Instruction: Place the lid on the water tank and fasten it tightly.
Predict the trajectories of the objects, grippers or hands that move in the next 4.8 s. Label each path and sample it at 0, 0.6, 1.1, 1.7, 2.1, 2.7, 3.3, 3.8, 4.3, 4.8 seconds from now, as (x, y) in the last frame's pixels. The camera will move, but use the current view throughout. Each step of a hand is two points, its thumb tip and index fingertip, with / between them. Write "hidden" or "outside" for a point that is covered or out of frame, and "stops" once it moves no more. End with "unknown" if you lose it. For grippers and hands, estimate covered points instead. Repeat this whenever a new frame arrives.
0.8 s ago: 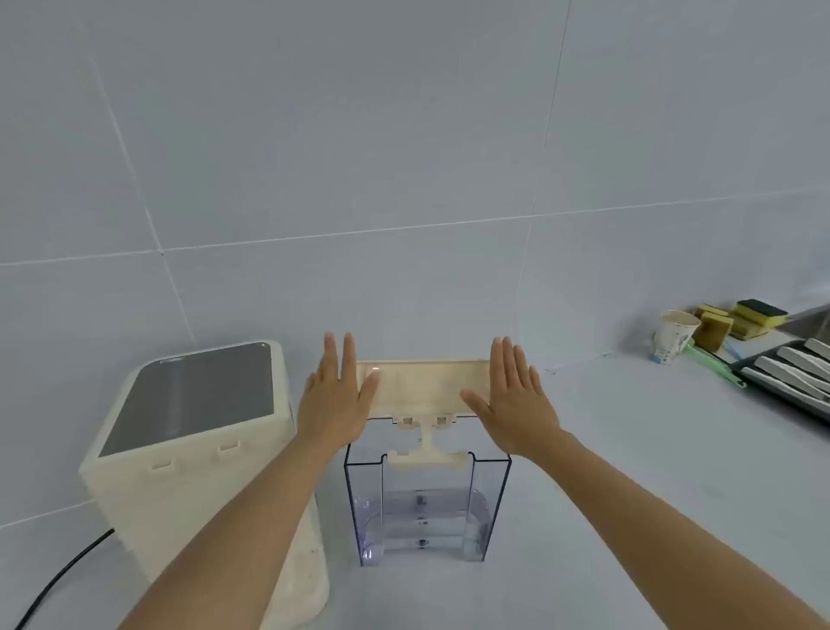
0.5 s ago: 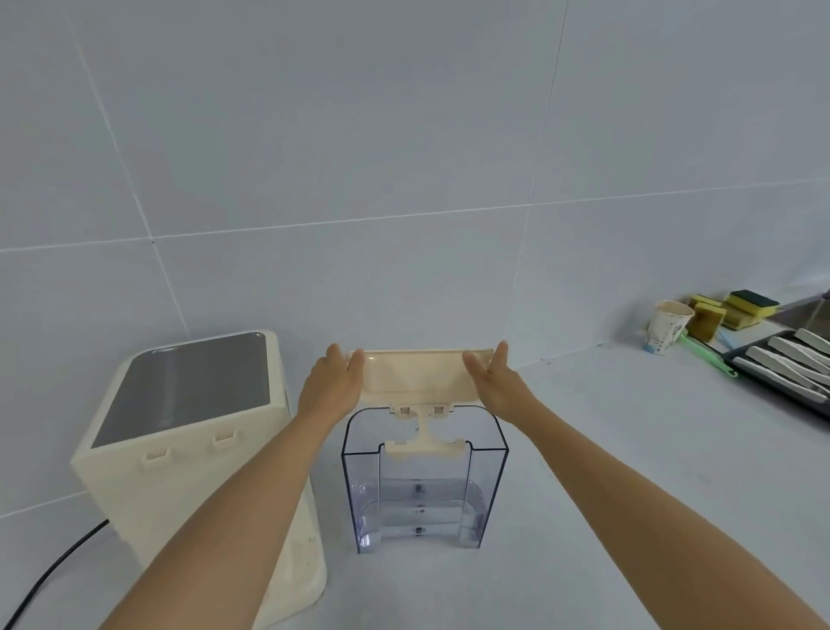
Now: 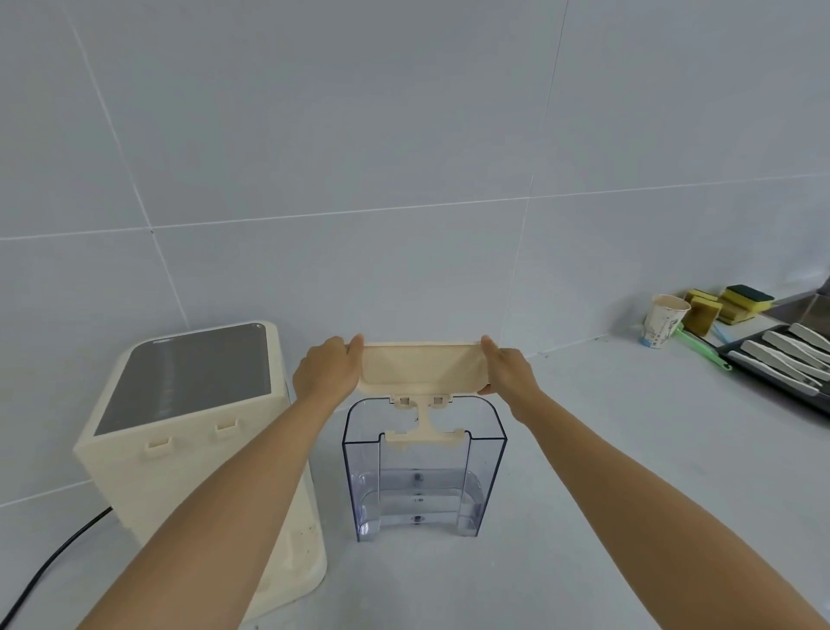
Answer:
cream tank lid: (423, 369) (423, 397) (425, 418) (430, 417) (426, 417) (418, 426) (412, 434) (412, 413) (418, 424) (401, 420)
clear plastic water tank: (421, 470) (421, 470) (421, 470) (421, 470) (433, 480) (423, 502) (413, 526) (414, 541) (401, 536) (403, 490)
left hand: (353, 333)/(344, 369) (346, 383)/(336, 409) (343, 430)/(343, 448) (389, 433)/(366, 398) (425, 462)/(389, 407) (418, 413)/(358, 373) (418, 413)/(389, 372) (458, 463)/(423, 413) (432, 465)/(418, 409) (375, 456)/(367, 397)
right hand: (483, 336)/(474, 364) (497, 387)/(497, 425) (493, 426)/(486, 420) (481, 380)/(493, 363) (441, 397)/(459, 414) (429, 440)/(446, 460) (430, 433)/(456, 458) (381, 390)/(380, 369) (384, 392)/(390, 387) (422, 400)/(431, 393)

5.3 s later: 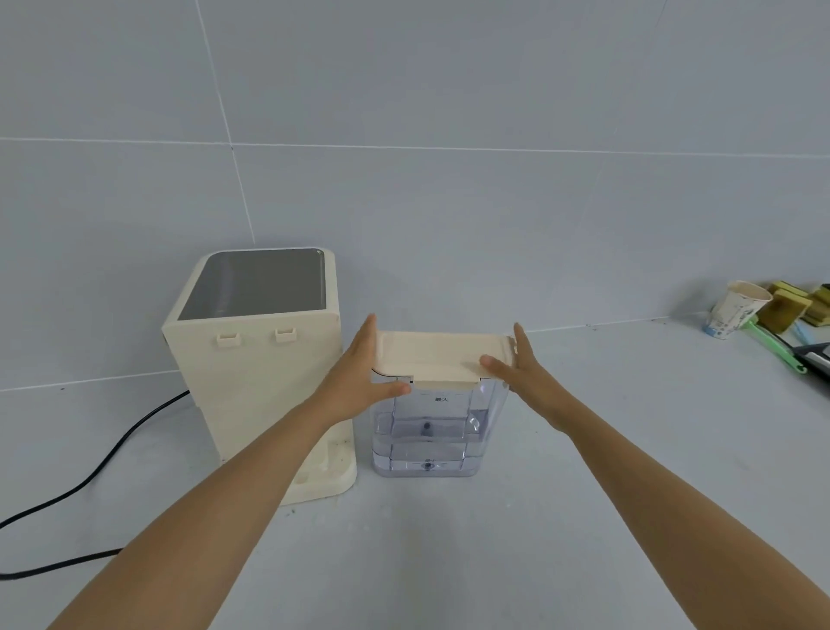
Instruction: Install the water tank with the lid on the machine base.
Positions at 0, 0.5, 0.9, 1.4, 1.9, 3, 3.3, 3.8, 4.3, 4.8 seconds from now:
cream tank lid: (444, 356) (441, 355) (432, 354) (362, 328) (268, 301) (253, 319) (254, 327) (257, 340) stops
clear plastic water tank: (433, 423) (433, 422) (424, 424) (360, 415) (264, 402) (255, 408) (256, 413) (262, 421) stops
left hand: (412, 384)/(374, 311) (413, 405)/(386, 351) (401, 407)/(372, 353) (326, 398)/(292, 339) (234, 381)/(203, 322) (218, 393)/(204, 341) (226, 398)/(205, 346) (225, 407)/(207, 355) (225, 411)/(207, 359) (225, 409)/(192, 354)
right hand: (476, 357)/(508, 322) (463, 412)/(484, 358) (456, 412)/(474, 353) (399, 394)/(411, 333) (307, 371)/(323, 319) (287, 380)/(310, 334) (287, 389)/(311, 339) (290, 398)/(315, 347) (291, 404)/(317, 351) (290, 402)/(317, 354)

